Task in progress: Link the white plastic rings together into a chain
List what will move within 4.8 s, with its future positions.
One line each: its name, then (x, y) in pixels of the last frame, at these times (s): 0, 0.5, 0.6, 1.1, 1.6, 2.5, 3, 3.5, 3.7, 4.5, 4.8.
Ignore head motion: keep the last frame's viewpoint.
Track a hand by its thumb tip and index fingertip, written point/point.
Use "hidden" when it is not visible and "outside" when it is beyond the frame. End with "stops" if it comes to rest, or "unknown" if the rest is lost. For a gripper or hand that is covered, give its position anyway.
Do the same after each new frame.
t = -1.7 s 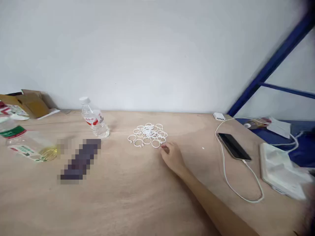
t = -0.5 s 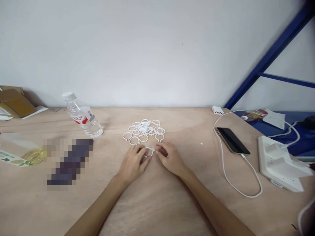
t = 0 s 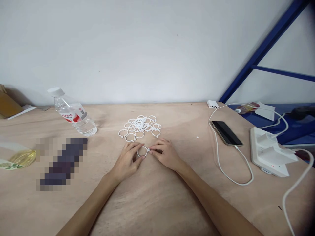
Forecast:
white plastic ring: (143, 151) (144, 155) (144, 156) (142, 156) (142, 156) (141, 160) (136, 161) (136, 161) (136, 161) (142, 164) (145, 173)
white plastic ring: (156, 132) (156, 132) (156, 132) (156, 132) (156, 132) (155, 142) (144, 152) (141, 159) (142, 158) (142, 160) (145, 171)
left hand: (143, 156)/(146, 145) (146, 160)/(149, 148) (147, 160)/(148, 149) (145, 159)/(147, 151) (144, 159)/(147, 150) (146, 158)/(147, 146) (142, 156)/(141, 143) (141, 162)/(141, 150) (141, 162)/(141, 151) (145, 167)/(148, 155) (149, 179)/(152, 160)
right hand: (150, 151)/(147, 150) (151, 150)/(149, 152) (151, 150)/(149, 152) (150, 153)/(146, 155) (152, 151)/(149, 150) (157, 138)/(154, 141) (147, 149)/(143, 151) (147, 154)/(142, 153) (147, 155)/(142, 154) (165, 143)/(160, 138) (160, 143)/(157, 143)

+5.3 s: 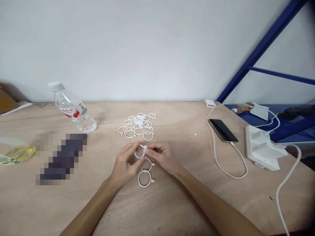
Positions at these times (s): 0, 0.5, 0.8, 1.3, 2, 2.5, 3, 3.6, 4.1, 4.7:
white plastic ring: (148, 136) (148, 136) (148, 136) (148, 140) (145, 143) (141, 147) (141, 145) (142, 148) stops
right hand: (145, 150)/(143, 150) (148, 145)/(144, 148) (147, 145)/(145, 149) (155, 145)/(149, 143) (150, 147)/(146, 148) (148, 152)/(142, 154) (151, 143)/(146, 141) (150, 143)/(146, 143) (149, 144)/(145, 143) (149, 145)/(144, 143)

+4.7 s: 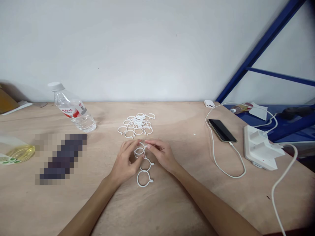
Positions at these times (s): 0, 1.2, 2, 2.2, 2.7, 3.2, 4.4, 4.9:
white plastic ring: (139, 153) (132, 161) (134, 167) stops
white plastic ring: (140, 148) (137, 157) (137, 157) hidden hidden hidden hidden hidden
white plastic ring: (129, 134) (136, 143) (139, 147) (139, 147) (139, 148) (139, 148) (145, 159) (145, 159)
white plastic ring: (148, 130) (148, 130) (148, 130) (148, 130) (148, 130) (148, 130) (148, 130) (149, 139)
left hand: (143, 153)/(143, 140) (134, 146)/(135, 146) (141, 151)/(139, 139) (141, 152)/(142, 142) (140, 152)/(141, 144) (141, 152)/(142, 146) (142, 157)/(149, 157) (141, 152)/(142, 143)
right hand: (148, 145)/(143, 143) (142, 155)/(137, 156) (147, 145)/(143, 144) (147, 145)/(144, 144) (147, 145)/(144, 144) (148, 145)/(145, 146) (149, 144)/(145, 134) (151, 141)/(147, 139)

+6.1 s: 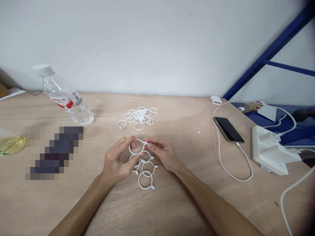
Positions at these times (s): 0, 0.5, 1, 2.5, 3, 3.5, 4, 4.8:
white plastic ring: (137, 147) (138, 148) (139, 146) (146, 154) (146, 154) (146, 154) (146, 154) hidden
white plastic ring: (139, 127) (139, 127) (139, 127) (138, 149) (138, 148) (139, 149) (138, 149) (142, 157)
white plastic ring: (122, 124) (122, 124) (122, 124) (122, 124) (122, 124) (122, 124) (122, 124) (122, 131)
left hand: (141, 153)/(139, 137) (142, 155)/(141, 139) (144, 152)/(143, 137) (138, 154)/(140, 147) (139, 155)/(139, 148) (139, 155)/(138, 158) (140, 154)/(138, 155) (124, 136)/(124, 135)

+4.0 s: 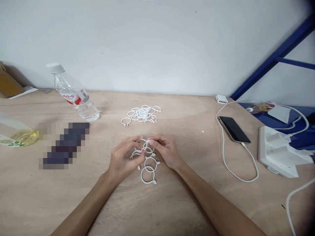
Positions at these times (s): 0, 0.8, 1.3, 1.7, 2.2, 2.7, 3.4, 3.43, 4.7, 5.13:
white plastic ring: (141, 145) (144, 153) hidden hidden hidden hidden hidden hidden hidden hidden
white plastic ring: (126, 121) (126, 128) (142, 144) (140, 144) (142, 144) (138, 146) (140, 146) (140, 146) (138, 142) (138, 142)
tangled white plastic rings: hidden hidden hidden hidden hidden hidden (142, 109) (142, 109) (137, 126) (128, 122)
left hand: (142, 149)/(141, 150) (127, 132)/(127, 131) (146, 148)/(141, 138) (146, 151)/(140, 135) (146, 149)/(144, 138) (143, 147)/(143, 139) (144, 152)/(145, 140) (144, 153)/(145, 141) (134, 132)/(137, 132) (129, 128)/(131, 129)
right hand: (149, 141)/(147, 142) (151, 139)/(148, 138) (150, 143)/(147, 139) (148, 140)/(146, 141) (149, 138)/(146, 138) (147, 141)/(145, 141) (149, 144)/(146, 144) (149, 144)/(146, 144) (151, 139)/(149, 135) (152, 140)/(149, 136)

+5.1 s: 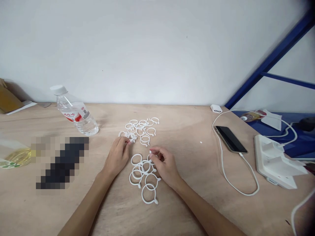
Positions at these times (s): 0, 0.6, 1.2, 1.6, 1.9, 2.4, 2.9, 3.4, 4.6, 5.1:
white plastic ring: hidden hidden hidden hidden hidden (153, 147) (162, 138) (165, 143) stops
white plastic ring: hidden hidden hidden (138, 129) (134, 126) (146, 138) (138, 136) (147, 150) (149, 152) (147, 157)
tangled white plastic rings: (128, 137) (119, 136) (124, 140) (129, 144) stops
left hand: (129, 143)/(131, 144) (114, 133)/(116, 136) (141, 146)/(146, 142) (141, 126)/(139, 128) (139, 124)/(138, 127) (153, 136)/(151, 137) (144, 137)/(143, 140) (150, 153)/(149, 145) (155, 156)/(153, 147) (149, 161)/(152, 149)
right hand: (152, 154)/(149, 151) (152, 154)/(149, 151) (154, 153)/(150, 150) (155, 153)/(151, 149) (153, 153)/(150, 150) (157, 147)/(152, 147) (164, 143)/(160, 142) (163, 148)/(159, 143) (159, 147)/(154, 148) (170, 150)/(167, 138)

